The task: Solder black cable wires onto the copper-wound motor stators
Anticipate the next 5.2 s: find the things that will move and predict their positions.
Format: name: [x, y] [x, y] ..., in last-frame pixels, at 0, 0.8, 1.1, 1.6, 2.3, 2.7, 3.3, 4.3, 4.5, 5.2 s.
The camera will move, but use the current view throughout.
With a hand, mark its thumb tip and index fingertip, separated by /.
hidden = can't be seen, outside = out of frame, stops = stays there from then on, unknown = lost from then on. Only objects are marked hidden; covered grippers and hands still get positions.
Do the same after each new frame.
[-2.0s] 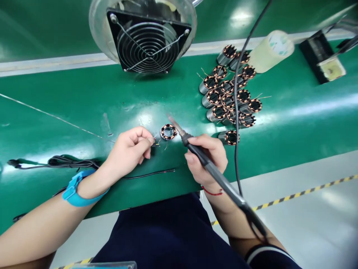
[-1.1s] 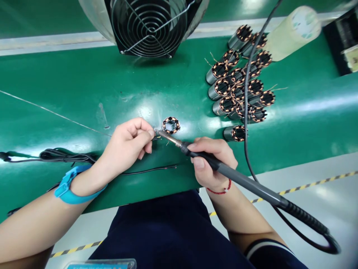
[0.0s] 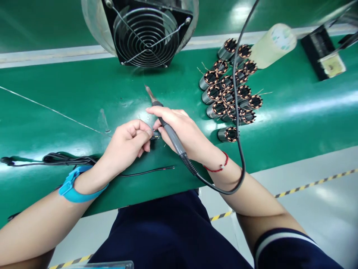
soldering iron: [171, 134] [171, 134] [177, 133] [173, 133] [208, 168] [215, 173] [213, 170] [217, 167] [217, 168] [198, 154]
bundled black cable: [67, 159] [60, 161] [60, 161] [61, 161] [64, 160] stops
thin silver solder wire: [53, 111] [43, 93] [36, 80] [43, 81] [52, 89] [57, 93] [61, 93] [57, 91] [61, 93] [61, 94]
left hand: [150, 133]/[149, 136] [149, 128]/[146, 129] [151, 133]/[152, 134] [145, 132]/[147, 134] stops
right hand: [162, 128]/[147, 113] [158, 131]/[149, 116] [158, 131]/[154, 109] [161, 130]/[150, 112] [184, 153]/[185, 138] [183, 157]/[182, 148] [182, 156]/[181, 145] [182, 151]/[182, 139] [183, 151]/[182, 140] [171, 141]/[166, 119]

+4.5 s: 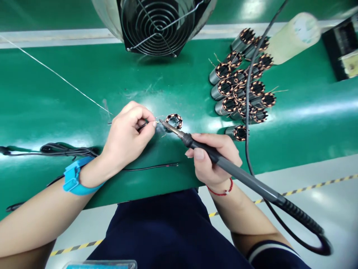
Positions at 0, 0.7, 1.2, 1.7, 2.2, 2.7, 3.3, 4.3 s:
soldering iron: [230, 168] [211, 152] [187, 124] [182, 125] [182, 122] [182, 126] [178, 133] [220, 180]
copper-wound motor stator: [173, 123] [171, 124] [173, 122] [170, 124] [172, 123] [171, 126] [167, 129] [171, 123]
bundled black cable: [65, 150] [65, 150] [63, 151] [62, 150] [57, 151] [55, 153] [58, 153] [63, 152]
thin silver solder wire: [59, 75] [59, 76] [48, 68] [42, 65] [32, 78] [15, 13] [18, 46] [48, 51]
left hand: [151, 124]/[152, 126] [152, 123]/[153, 126] [151, 124]/[153, 125] [150, 123]/[153, 125] [154, 123]/[155, 124] [155, 124]/[160, 126] [148, 125]/[152, 128] [150, 127]/[153, 130]
right hand: [192, 148]/[192, 136] [179, 136]/[177, 111] [170, 125]/[169, 94] [169, 124]/[164, 100] [169, 121]/[163, 95] [165, 126]/[163, 96] [166, 134]/[155, 112] [183, 162]/[189, 152]

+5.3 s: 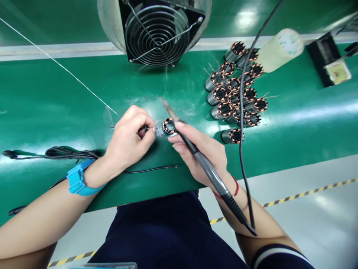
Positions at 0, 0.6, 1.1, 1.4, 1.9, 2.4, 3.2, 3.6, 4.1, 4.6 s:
soldering iron: [205, 164] [177, 133] [178, 128] [175, 134] [175, 134] [178, 129] [226, 155] [226, 141] [185, 136] [173, 137]
copper-wound motor stator: [169, 127] [168, 127] [170, 126] [168, 128] [167, 129] [164, 125] [140, 104] stops
copper-wound motor stator: [233, 137] [233, 137] [233, 137] [233, 137] [233, 137] [233, 137] [233, 137] [218, 133] [166, 132] [163, 134]
bundled black cable: [68, 153] [68, 153] [65, 152] [65, 153] [65, 153] [62, 155] stops
thin silver solder wire: [63, 68] [55, 66] [47, 103] [47, 103] [47, 103] [28, 82] [29, 85] [29, 86] outside [42, 21]
left hand: [151, 129]/[154, 132] [152, 128]/[156, 129] [154, 130]/[151, 129] [151, 124]/[147, 129] [159, 125]/[159, 131] [157, 123]/[155, 129] unknown
right hand: [178, 145]/[172, 128] [168, 128]/[157, 113] [169, 131]/[161, 105] [170, 132]/[157, 110] [165, 133]/[155, 109] [164, 124]/[162, 102] [212, 141]/[207, 127] [217, 136]/[218, 123] [173, 137]/[163, 119] [166, 141]/[155, 119]

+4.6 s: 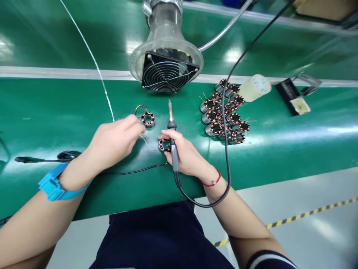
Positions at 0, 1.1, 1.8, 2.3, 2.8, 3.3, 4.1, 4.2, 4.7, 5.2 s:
soldering iron: [174, 148] [176, 148] [174, 152] [184, 148] [191, 151] [189, 153] [191, 155] [190, 155] [193, 151] [210, 188]
copper-wound motor stator: [165, 145] [167, 146] [166, 148] [175, 142] stops
bundled black cable: [131, 173] [131, 173] [131, 173] [131, 169] [141, 151] [142, 151] [142, 158] [142, 158] [133, 153] [133, 150]
thin silver solder wire: [96, 66] [68, 90] [85, 110] stops
left hand: [141, 134]/[144, 137] [152, 142]/[151, 147] [159, 141]/[155, 143] [153, 166]/[154, 165] [161, 153]/[161, 155] [162, 153]/[159, 158] [166, 151]/[163, 158] [165, 151]/[161, 156] [157, 143]/[153, 148] [156, 144]/[153, 150]
right hand: [168, 152]/[161, 132] [164, 153]/[164, 132] [165, 156]/[160, 138] [181, 150]/[171, 130] [174, 148]/[180, 127] [171, 149]/[177, 130] [169, 152]/[182, 133] [170, 152]/[181, 133] [183, 141]/[184, 124] [184, 172]/[188, 165]

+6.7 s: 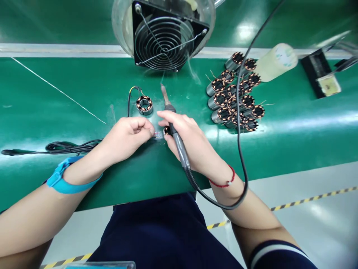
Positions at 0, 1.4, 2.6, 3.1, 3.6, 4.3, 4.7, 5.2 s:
soldering iron: [179, 143] [182, 141] [206, 165] [218, 181] [216, 180] [213, 170] [224, 182] [214, 175]
thin silver solder wire: [59, 90] [50, 53] [66, 80] [80, 88] [83, 87] [79, 82] stops
right hand: [169, 136]/[155, 115] [167, 138]/[161, 114] [184, 150]/[185, 130] [190, 166]/[191, 160] [188, 166]/[189, 159] [183, 155]/[183, 139] [187, 166]/[188, 153] [186, 157]/[186, 143]

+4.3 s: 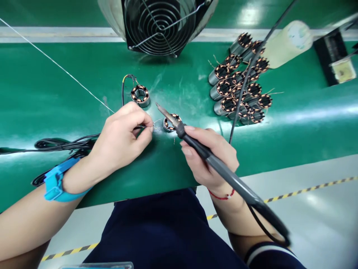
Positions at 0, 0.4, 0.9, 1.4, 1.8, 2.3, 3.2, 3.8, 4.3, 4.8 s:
soldering iron: [218, 166] [230, 180] [220, 172] [190, 143] [178, 136] [177, 138] [183, 136] [180, 136] [177, 137] [171, 131]
copper-wound motor stator: [172, 124] [172, 124] [172, 124] [172, 126] [169, 124] [167, 127] [170, 129] [168, 125] [165, 126] [162, 120]
thin silver solder wire: [59, 66] [62, 69] [62, 68] [53, 62] [43, 56] [28, 81] [28, 40] [29, 58] [35, 53] [34, 51]
left hand: [149, 128]/[151, 133] [148, 128]/[151, 133] [147, 129]/[151, 134] [149, 127]/[152, 131] [150, 127]/[152, 131] [153, 125]/[149, 126] [151, 126]/[153, 128] [148, 127]/[152, 131] [145, 125]/[149, 129] [144, 125]/[148, 128]
right hand: [183, 150]/[183, 132] [188, 161]/[189, 147] [187, 152]/[187, 136] [167, 131]/[161, 107] [166, 125]/[155, 107] [163, 129]/[155, 111] [162, 129]/[160, 102] [168, 132]/[156, 107] [165, 133]/[152, 116] [163, 122]/[153, 102]

